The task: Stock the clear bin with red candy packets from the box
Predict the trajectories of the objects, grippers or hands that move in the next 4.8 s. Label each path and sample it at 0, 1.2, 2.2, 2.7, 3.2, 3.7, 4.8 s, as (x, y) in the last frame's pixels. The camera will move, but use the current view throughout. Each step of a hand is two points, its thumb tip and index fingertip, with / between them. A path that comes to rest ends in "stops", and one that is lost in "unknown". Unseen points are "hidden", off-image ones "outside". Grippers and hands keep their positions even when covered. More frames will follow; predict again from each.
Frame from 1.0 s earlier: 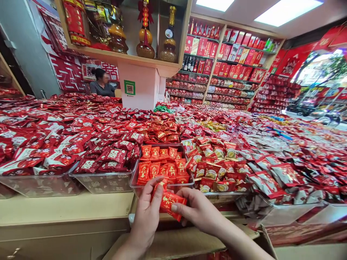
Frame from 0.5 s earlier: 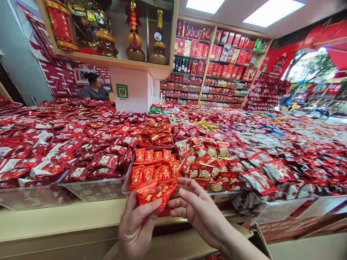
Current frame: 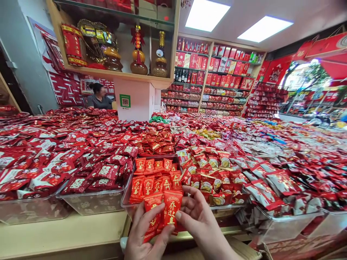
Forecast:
red candy packet: (153, 212) (147, 214) (148, 214) (165, 219) (168, 217) (168, 216) (142, 182)
left hand: (168, 224)/(162, 208) (155, 218)/(158, 210) (149, 212)/(140, 195) (168, 220)/(156, 202) (156, 210)/(150, 197) (159, 213)/(154, 206) (187, 257)/(190, 252)

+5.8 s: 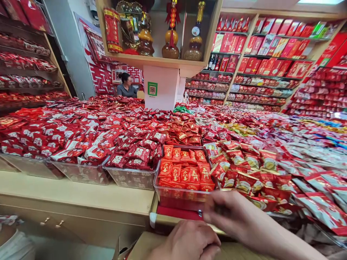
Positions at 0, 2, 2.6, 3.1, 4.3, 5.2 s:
red candy packet: hidden hidden (210, 210) (207, 211) (194, 171) hidden
left hand: (216, 253)/(222, 249) (181, 187)/(189, 183) (210, 212)/(209, 212) (208, 219)/(198, 195) (170, 178)/(174, 161) (178, 177)/(173, 174)

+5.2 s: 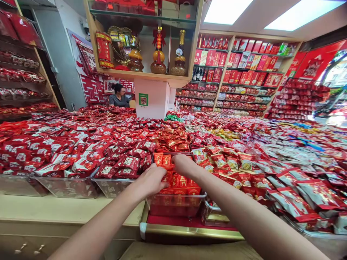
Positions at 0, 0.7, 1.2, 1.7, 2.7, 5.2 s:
red candy packet: hidden hidden hidden outside (190, 212) (177, 163)
left hand: (167, 184)/(163, 182) (190, 217)/(195, 214) outside outside/(189, 235) (193, 224)/(193, 209) (175, 212)/(180, 213)

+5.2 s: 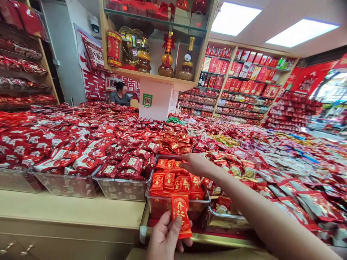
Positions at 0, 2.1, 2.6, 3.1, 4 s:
red candy packet: (181, 214) (169, 160) stops
left hand: (182, 215)/(185, 216) (197, 232)/(196, 234) (197, 235)/(198, 235) (198, 235)/(199, 235) (209, 227)/(205, 216)
right hand: (179, 169)/(180, 167) outside unknown

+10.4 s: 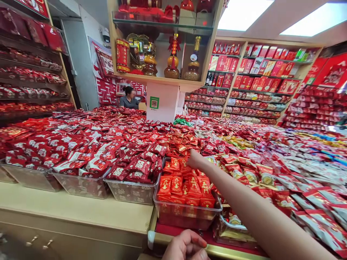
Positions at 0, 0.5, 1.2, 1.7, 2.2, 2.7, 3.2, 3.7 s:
red candy packet: hidden hidden (198, 251) (196, 248) (200, 245) (200, 244) (200, 239) (204, 244)

